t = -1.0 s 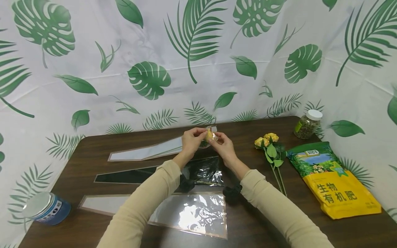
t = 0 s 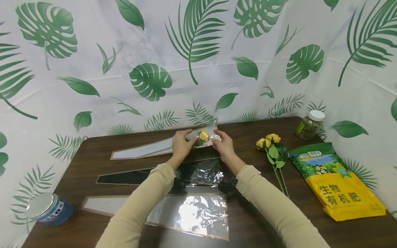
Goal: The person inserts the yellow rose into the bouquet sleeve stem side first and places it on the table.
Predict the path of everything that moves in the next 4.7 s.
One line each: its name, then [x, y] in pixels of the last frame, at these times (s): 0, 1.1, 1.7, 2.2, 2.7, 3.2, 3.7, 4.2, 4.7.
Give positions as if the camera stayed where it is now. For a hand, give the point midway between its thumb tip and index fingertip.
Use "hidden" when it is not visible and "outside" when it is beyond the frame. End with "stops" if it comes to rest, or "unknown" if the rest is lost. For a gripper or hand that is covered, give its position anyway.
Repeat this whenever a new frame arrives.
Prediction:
black bouquet sleeve: [146, 176] [146, 176] [159, 172] [158, 172] [162, 171] [159, 174] [159, 169] [157, 174] [158, 174]
left hand: [198, 134] [196, 148] [206, 168] [205, 167] [210, 160] [210, 162] [205, 157] stops
right hand: [215, 136] [226, 155] [222, 170] [219, 165] [216, 161] [214, 161] [216, 160] [272, 164] [276, 174]

